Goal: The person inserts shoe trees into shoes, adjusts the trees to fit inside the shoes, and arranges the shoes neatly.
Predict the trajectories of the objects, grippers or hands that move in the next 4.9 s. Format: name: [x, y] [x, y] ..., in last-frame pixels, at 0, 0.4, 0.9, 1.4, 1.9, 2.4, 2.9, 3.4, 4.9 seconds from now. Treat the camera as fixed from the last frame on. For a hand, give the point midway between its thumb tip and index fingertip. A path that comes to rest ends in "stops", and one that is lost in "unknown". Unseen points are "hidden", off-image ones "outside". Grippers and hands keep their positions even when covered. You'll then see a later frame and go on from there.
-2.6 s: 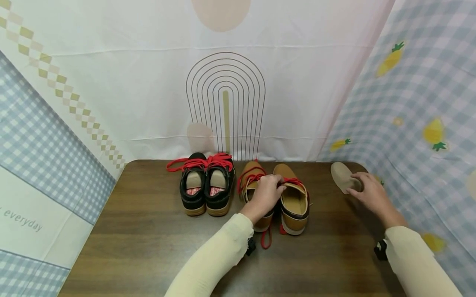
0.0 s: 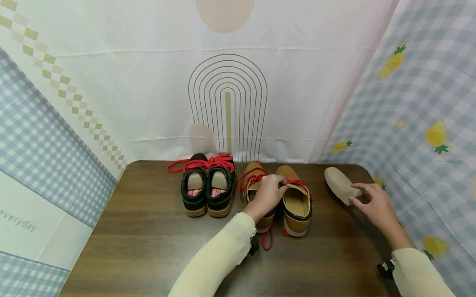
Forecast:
beige cardboard shoe tree: [341, 185] [335, 189] [329, 194] [326, 199] [318, 208] [308, 209] [302, 205] [298, 202] [296, 201]
right hand: [351, 193] [347, 198] [345, 202] [343, 206] [333, 211] [319, 209] [310, 203] [302, 197] [300, 196]

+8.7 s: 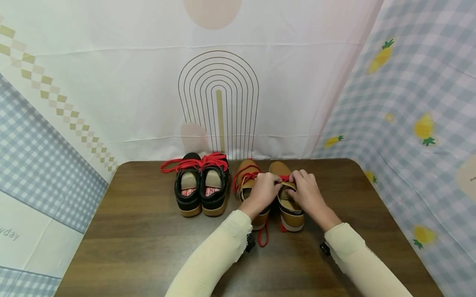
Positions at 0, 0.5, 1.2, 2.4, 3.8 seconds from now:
tan shoe with red laces: [289, 197] [289, 197] [288, 198] [285, 197] [275, 186]
tan shoe with red laces: [247, 185] [247, 185] [247, 185] [253, 195] [251, 186]
left hand: [285, 183] [285, 183] [285, 184] [247, 191] [244, 185]
right hand: [291, 187] [291, 188] [290, 187] [300, 194] [288, 183]

